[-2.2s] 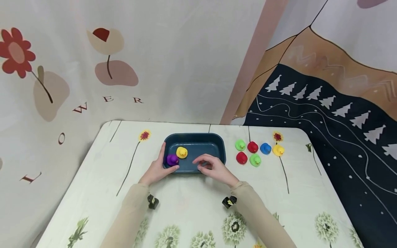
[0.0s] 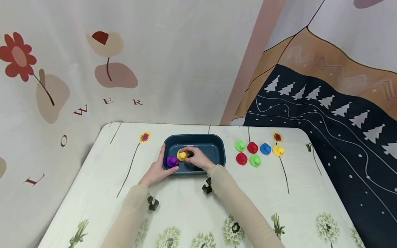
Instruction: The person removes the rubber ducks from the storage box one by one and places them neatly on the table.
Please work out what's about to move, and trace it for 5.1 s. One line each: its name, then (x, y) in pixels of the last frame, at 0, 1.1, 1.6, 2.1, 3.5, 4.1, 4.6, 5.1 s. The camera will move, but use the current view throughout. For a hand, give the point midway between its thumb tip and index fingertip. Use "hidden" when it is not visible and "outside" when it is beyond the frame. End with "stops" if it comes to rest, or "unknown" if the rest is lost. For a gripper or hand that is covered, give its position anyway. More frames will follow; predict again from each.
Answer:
yellow rubber duck: (182, 156) (189, 157) (196, 158) (211, 156) (254, 156) (268, 157) (269, 161) (268, 162)
right hand: (176, 157) (183, 156) (190, 156) (205, 155) (249, 154) (265, 155) (266, 159) (265, 161)

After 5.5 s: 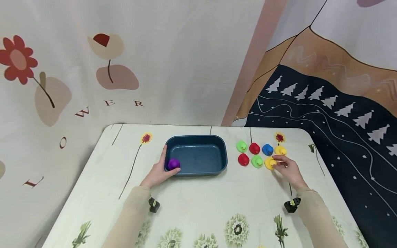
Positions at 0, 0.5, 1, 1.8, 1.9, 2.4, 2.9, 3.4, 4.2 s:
right hand: (268, 161) (266, 155) (255, 157) (226, 163) (223, 164) (209, 165) (197, 165) (184, 166) (170, 164)

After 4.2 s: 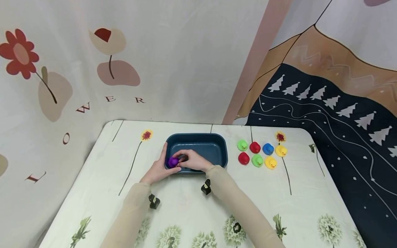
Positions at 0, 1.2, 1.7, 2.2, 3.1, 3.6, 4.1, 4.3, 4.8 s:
purple rubber duck: (174, 162) (180, 157) (188, 158) (197, 160) (223, 156) (237, 155) (255, 159) (261, 160) (277, 160)
right hand: (170, 162) (174, 155) (183, 157) (192, 158) (220, 154) (235, 154) (253, 157) (259, 158) (275, 158)

